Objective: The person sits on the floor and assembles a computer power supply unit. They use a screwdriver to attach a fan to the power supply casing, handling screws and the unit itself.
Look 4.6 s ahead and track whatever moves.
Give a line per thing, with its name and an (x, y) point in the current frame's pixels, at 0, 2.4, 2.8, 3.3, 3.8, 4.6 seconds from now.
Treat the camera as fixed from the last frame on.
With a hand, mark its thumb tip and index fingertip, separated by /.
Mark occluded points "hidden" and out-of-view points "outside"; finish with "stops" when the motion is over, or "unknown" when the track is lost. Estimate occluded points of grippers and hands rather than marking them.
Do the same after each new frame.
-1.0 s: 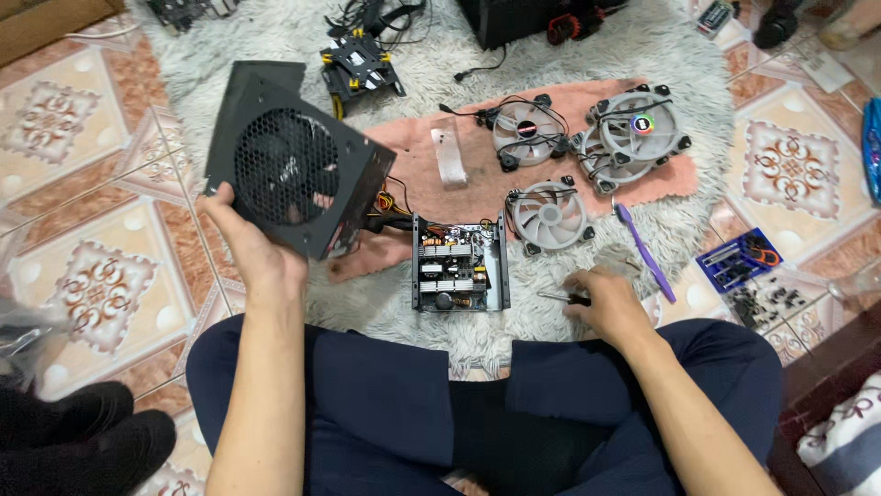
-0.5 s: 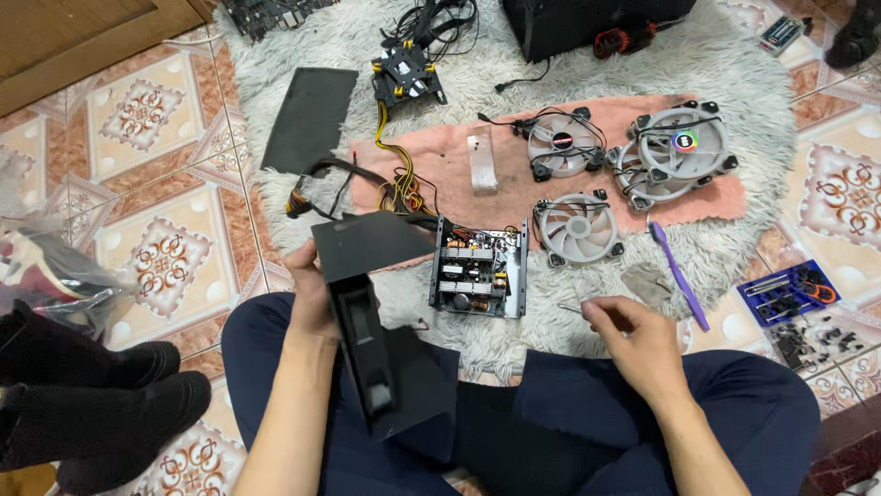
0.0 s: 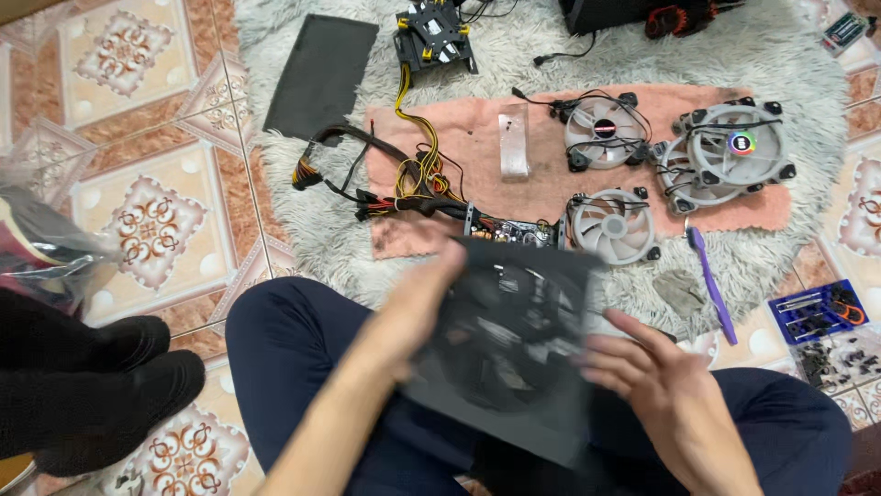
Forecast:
black power supply cover with fan: (507, 344) (735, 352) (718, 359) (590, 304) (549, 303) (577, 301)
left hand: (455, 248)/(470, 265) (524, 215)/(542, 218) (513, 198)/(534, 189) (448, 231)/(477, 241) (451, 331)/(474, 314) (459, 353)/(475, 322)
right hand: (675, 364)/(606, 319) (844, 250)/(790, 271) (744, 331)/(689, 335) (667, 247)/(649, 252) (624, 254)/(617, 245) (665, 263)/(650, 262)

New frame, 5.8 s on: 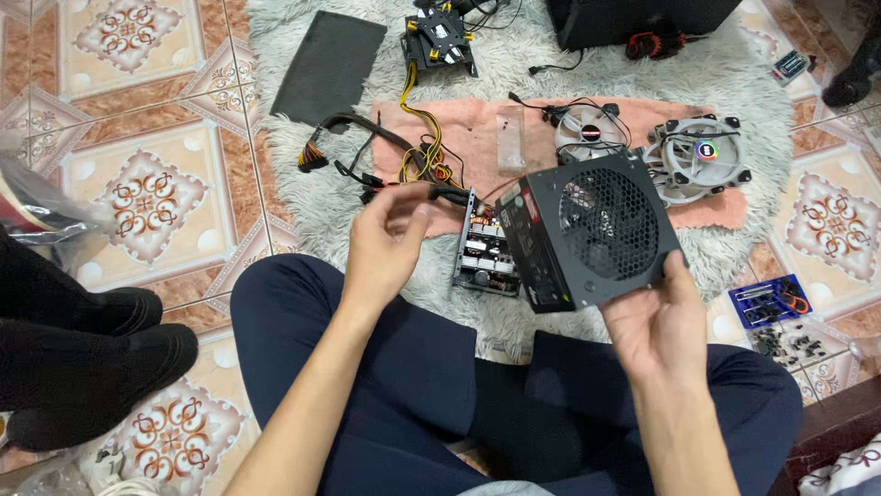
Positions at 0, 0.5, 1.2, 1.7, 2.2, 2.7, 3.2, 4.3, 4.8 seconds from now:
black power supply cover with fan: (592, 231) (560, 222) (558, 217) (563, 216) (585, 247) (576, 291) (529, 298) (418, 192) (427, 196)
clear plastic sheet: (511, 139) (511, 139) (511, 139) (511, 139) (511, 139) (511, 139) (511, 139) (511, 132) (568, 109)
left hand: (427, 211)/(431, 189) (470, 217)/(478, 212) (458, 227)/(463, 190) (453, 204)/(458, 172) (478, 237)/(488, 218) (517, 242)/(519, 239) (489, 219)/(516, 225) (368, 157)/(396, 164) (382, 156)/(415, 157)
right hand: (674, 250)/(646, 230) (633, 256)/(610, 246) (627, 185)/(592, 194) (623, 179)/(595, 190) (639, 240)/(582, 218) (595, 297)/(580, 275) (530, 256)/(535, 255) (511, 146)/(515, 129) (579, 132)/(588, 112)

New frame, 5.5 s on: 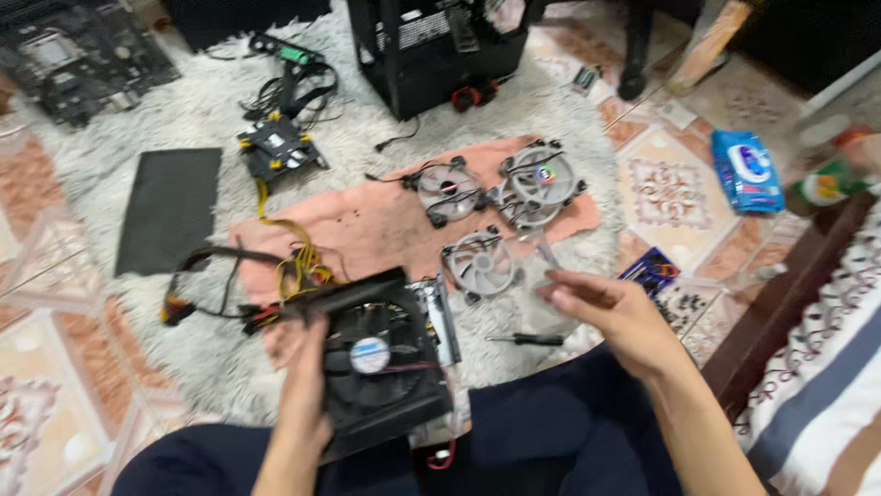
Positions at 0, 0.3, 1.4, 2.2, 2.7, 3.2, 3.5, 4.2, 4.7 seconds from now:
black power supply cover with fan: (374, 358) (402, 375) (401, 377) (399, 375) (405, 380) (407, 383) (407, 384) (403, 381) (410, 384)
clear plastic sheet: (540, 276) (490, 323) (485, 360) (486, 364) stops
left hand: (319, 320)/(331, 315) (351, 327)/(379, 323) (355, 326)/(383, 324) (353, 329)/(391, 325) (358, 331)/(385, 325) (357, 332)/(392, 327) (358, 333)/(393, 323) (359, 331)/(396, 324) (366, 332)/(392, 333)
right hand: (553, 305)/(547, 274) (507, 363)/(499, 331) (505, 376)/(503, 345) (503, 390)/(494, 362) (487, 400)/(495, 355) (490, 393)/(494, 357) (484, 397)/(489, 360) (496, 389)/(491, 359) (496, 394)/(494, 359)

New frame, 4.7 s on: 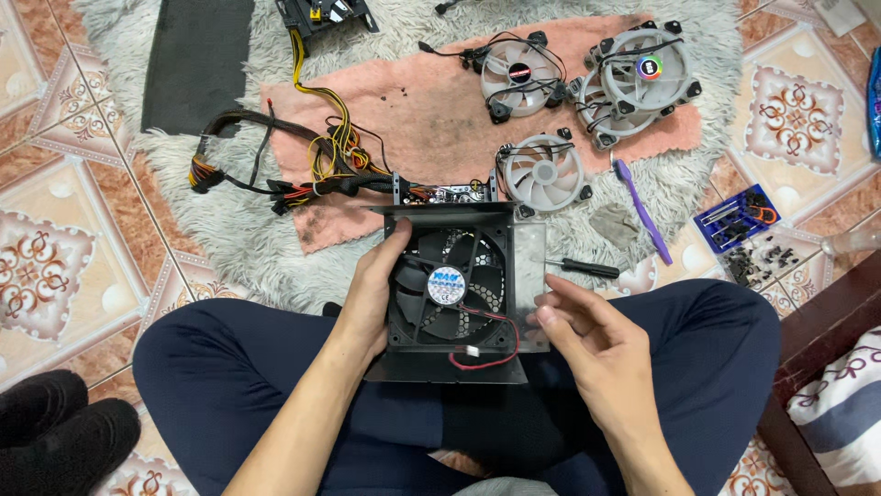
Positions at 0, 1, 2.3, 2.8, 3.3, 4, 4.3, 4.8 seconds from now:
clear plastic sheet: (530, 285) (594, 304) (542, 302) (509, 293) (521, 283) (530, 285) (507, 283) (506, 274)
left hand: (406, 224)/(434, 231) (404, 225)/(426, 220) (427, 238)/(434, 247) (438, 235)/(434, 253) (420, 226)/(423, 241) (413, 226)/(427, 238) (417, 232)/(430, 240) (409, 229)/(424, 240)
right hand: (543, 318)/(547, 280) (619, 284)/(612, 277) (549, 283)/(532, 263) (508, 280)/(519, 249) (522, 275)/(530, 242) (537, 286)/(537, 248) (516, 286)/(529, 246) (512, 269)/(518, 252)

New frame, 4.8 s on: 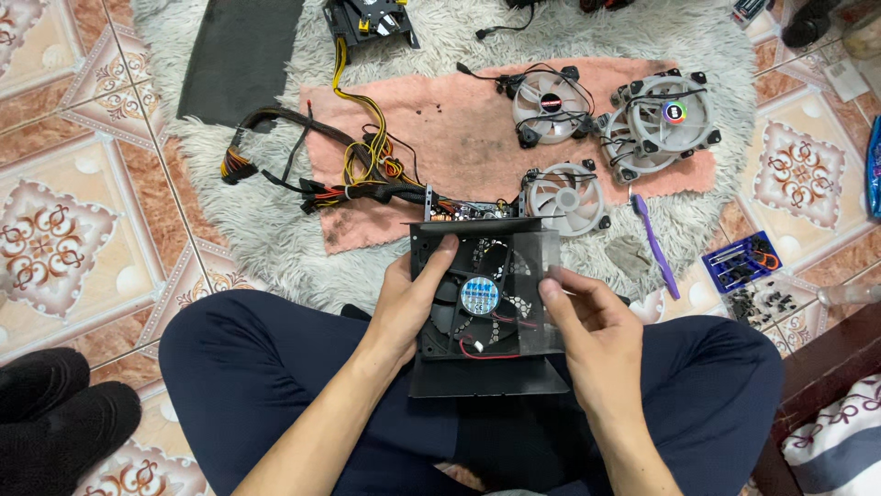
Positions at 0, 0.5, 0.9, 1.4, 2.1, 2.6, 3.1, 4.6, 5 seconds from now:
black power supply cover with fan: (480, 300) (460, 282) (326, 196) (368, 167) (561, 263) (541, 321) (510, 207) (459, 161) (467, 194)
clear plastic sheet: (537, 292) (565, 277) (559, 192) (485, 140) stops
left hand: (451, 239)/(460, 251) (420, 208)/(430, 224) (285, 162)/(340, 170) (318, 163)/(338, 160) (498, 349)/(500, 238) (456, 358)/(443, 260) (446, 270)/(456, 128) (358, 118)/(444, 144) (375, 130)/(451, 150)
right hand: (546, 288)/(549, 273) (578, 259)/(563, 262) (554, 169)/(558, 175) (559, 161)/(536, 172) (650, 280)/(570, 275) (639, 381)/(594, 275) (578, 284)/(571, 139) (606, 209)/(563, 202) (607, 213)/(524, 217)

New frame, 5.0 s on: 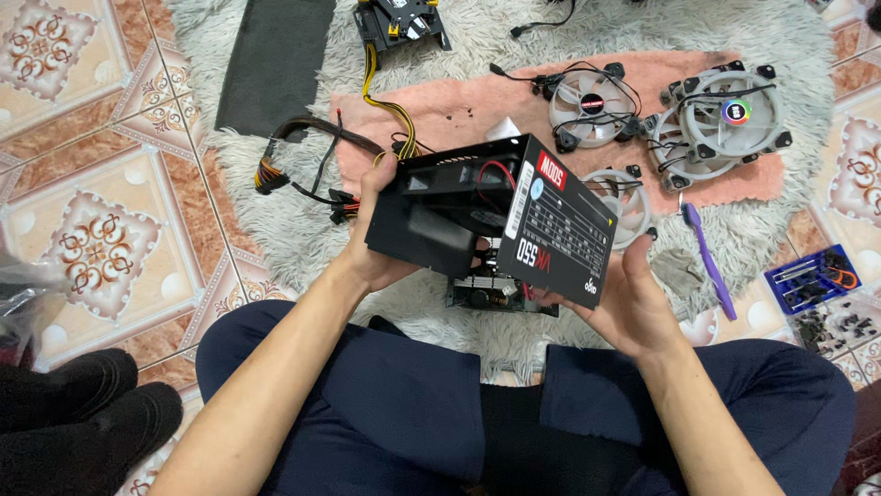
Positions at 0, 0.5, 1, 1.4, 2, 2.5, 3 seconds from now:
black power supply cover with fan: (489, 214) (497, 236) (491, 188) (486, 169) (303, 61) (302, 59) (872, 301)
open power supply base with circuit board and cables: (496, 282) (496, 282) (496, 282) (479, 252) (516, 270) (653, 422) outside
left hand: (388, 152)/(471, 168) (410, 169)/(477, 197) (403, 176)/(439, 149) (392, 165)/(426, 142) (208, 120)/(277, 64) (157, 213)/(197, 7) outside/(594, 210)
right hand: (645, 235)/(551, 235) (621, 230)/(562, 232) (573, 288)/(574, 275) (532, 270)/(549, 270) (587, 318)/(600, 276) (705, 410)/(717, 363) outside

